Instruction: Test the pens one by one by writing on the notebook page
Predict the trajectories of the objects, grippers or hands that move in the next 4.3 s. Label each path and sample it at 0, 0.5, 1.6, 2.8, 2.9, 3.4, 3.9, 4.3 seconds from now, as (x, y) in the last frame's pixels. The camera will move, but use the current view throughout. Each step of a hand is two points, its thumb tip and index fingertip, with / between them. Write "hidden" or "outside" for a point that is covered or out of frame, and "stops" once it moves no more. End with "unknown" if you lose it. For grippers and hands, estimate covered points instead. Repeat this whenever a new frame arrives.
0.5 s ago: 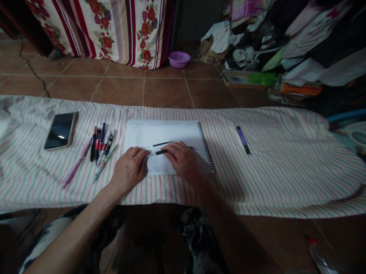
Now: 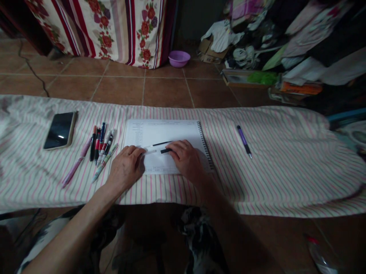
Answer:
right hand: (170, 152)/(165, 149) (169, 153)/(162, 149) (160, 155)/(157, 153) (165, 155)/(162, 147) (166, 155)/(162, 148) (167, 152)/(162, 149) stops

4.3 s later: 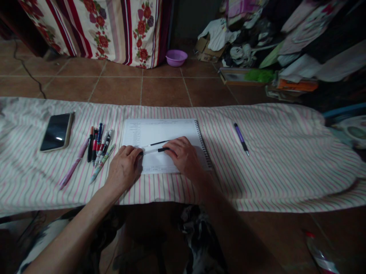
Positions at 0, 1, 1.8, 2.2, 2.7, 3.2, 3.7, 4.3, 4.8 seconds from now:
black pen barrel: (142, 153) (143, 154) (143, 153) (144, 153) (147, 154) (147, 156) stops
black pen grip sleeve: (162, 150) (162, 150) (162, 150) (160, 149) (158, 152) (154, 155) stops
left hand: (139, 156)/(144, 152) (140, 156)/(144, 151) (140, 156)/(144, 152) (141, 156)/(144, 152) (145, 157)/(147, 153) (147, 157)/(149, 155) stops
right hand: (165, 151)/(162, 148) (164, 151)/(161, 148) (165, 150)/(160, 148) (164, 151)/(159, 146) (160, 153)/(156, 151) (157, 155)/(154, 154) (157, 155)/(155, 155) stops

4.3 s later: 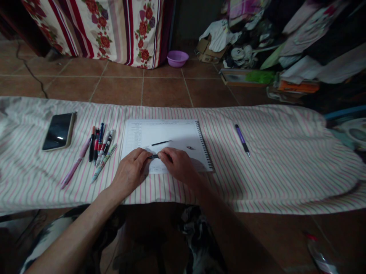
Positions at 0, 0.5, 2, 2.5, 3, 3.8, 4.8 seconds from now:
black pen barrel: (151, 157) (150, 157) (146, 155) (130, 147) (132, 148) (141, 148) (148, 150)
black pen grip sleeve: (156, 156) (154, 156) hidden (137, 141) (139, 141) (148, 144) (156, 146)
thin pen ink refill: (160, 143) (160, 143) (160, 143) (160, 143) (154, 143) (177, 134) (190, 133)
left hand: (149, 160)/(153, 158) (149, 159)/(153, 155) (146, 158)/(148, 155) (130, 150)/(131, 147) (130, 151)/(132, 148) (140, 151)/(141, 148) (148, 151)/(149, 148)
right hand: (159, 154)/(159, 158) (157, 155)/(157, 157) (151, 152)/(153, 153) (159, 145)/(156, 142) (158, 144)/(157, 144) (176, 141)/(169, 131) (185, 136)/(182, 133)

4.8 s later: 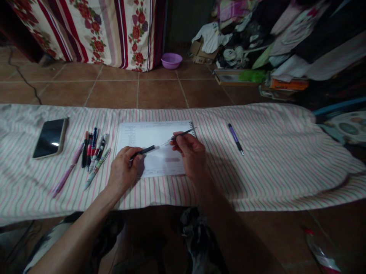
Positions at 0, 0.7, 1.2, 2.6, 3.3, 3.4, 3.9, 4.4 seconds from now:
thin pen ink refill: (178, 135) (176, 137) (177, 137) (172, 143) hidden hidden hidden hidden
left hand: (141, 155)/(142, 151) (143, 155)/(145, 152) (142, 155)/(145, 152) (143, 157)/(147, 154) (146, 157)/(148, 157) (147, 157)/(149, 157) (147, 157)/(147, 158) (144, 157)/(145, 155)
right hand: (177, 137)/(174, 135) (171, 138)/(169, 137) (172, 138)/(169, 137) (164, 147)/(161, 145) (161, 146)/(158, 140) (160, 147)/(157, 141) (165, 145)/(162, 139) (188, 144)/(184, 143)

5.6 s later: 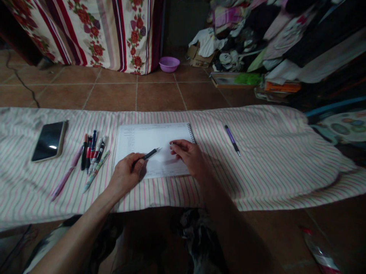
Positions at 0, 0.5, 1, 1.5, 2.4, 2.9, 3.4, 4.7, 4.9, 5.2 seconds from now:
black pen barrel: (145, 157) (146, 158) (147, 158) (147, 158) (147, 158) (147, 158) (148, 158) (150, 157) (150, 154) (154, 150)
black pen grip sleeve: (152, 152) (153, 153) (153, 154) (155, 154) (154, 155) (154, 155) (155, 154) (156, 152) (158, 150) (169, 147)
small pen tip cone: (172, 143) (164, 148) (163, 148) (161, 149) (162, 149) (161, 150) (161, 150) (162, 148) hidden hidden
left hand: (143, 160)/(146, 157) (144, 161)/(148, 158) (145, 161)/(148, 158) (145, 161)/(148, 158) (145, 161)/(148, 159) (145, 162)/(148, 159) (146, 161)/(149, 158) (149, 160)/(152, 156) (148, 156)/(147, 148) (143, 160)/(143, 158)
right hand: (172, 145)/(170, 144) (167, 145)/(167, 145) (166, 145)/(165, 145) (165, 146)/(164, 146) (165, 147)/(164, 146) (163, 147)/(163, 146) (160, 150)/(160, 148) (159, 150)/(159, 147) (164, 147)/(164, 146) (176, 143)/(176, 144)

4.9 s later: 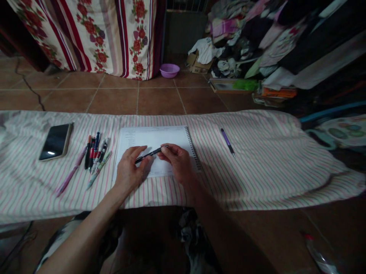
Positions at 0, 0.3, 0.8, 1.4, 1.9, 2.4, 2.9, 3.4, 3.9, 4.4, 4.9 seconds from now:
black pen barrel: (149, 155) (153, 150) (137, 153) (132, 148) (134, 147) (135, 147) (134, 147) (138, 144) (151, 145) (153, 147) (158, 146)
black pen grip sleeve: (157, 151) (166, 148) (151, 148) (148, 142) (149, 142) (151, 143) (151, 143) (153, 141) (164, 140) stops
left hand: (147, 156)/(146, 149) (143, 159)/(142, 158) (149, 149)/(148, 145) (141, 146)/(140, 143) (142, 145)/(142, 142) (143, 146)/(144, 143) (143, 145)/(144, 141) (145, 145)/(146, 138) (141, 152)/(143, 151) (148, 154)/(149, 155) (148, 157)/(151, 155)
right hand: (162, 147)/(162, 147) (173, 144)/(174, 145) (156, 144)/(156, 146) (154, 142)/(154, 137) (155, 141)/(154, 140) (157, 141)/(156, 141) (157, 140)/(156, 141) (160, 139)/(160, 139) (171, 138)/(170, 138) (169, 137)/(170, 139) (168, 136)/(168, 136)

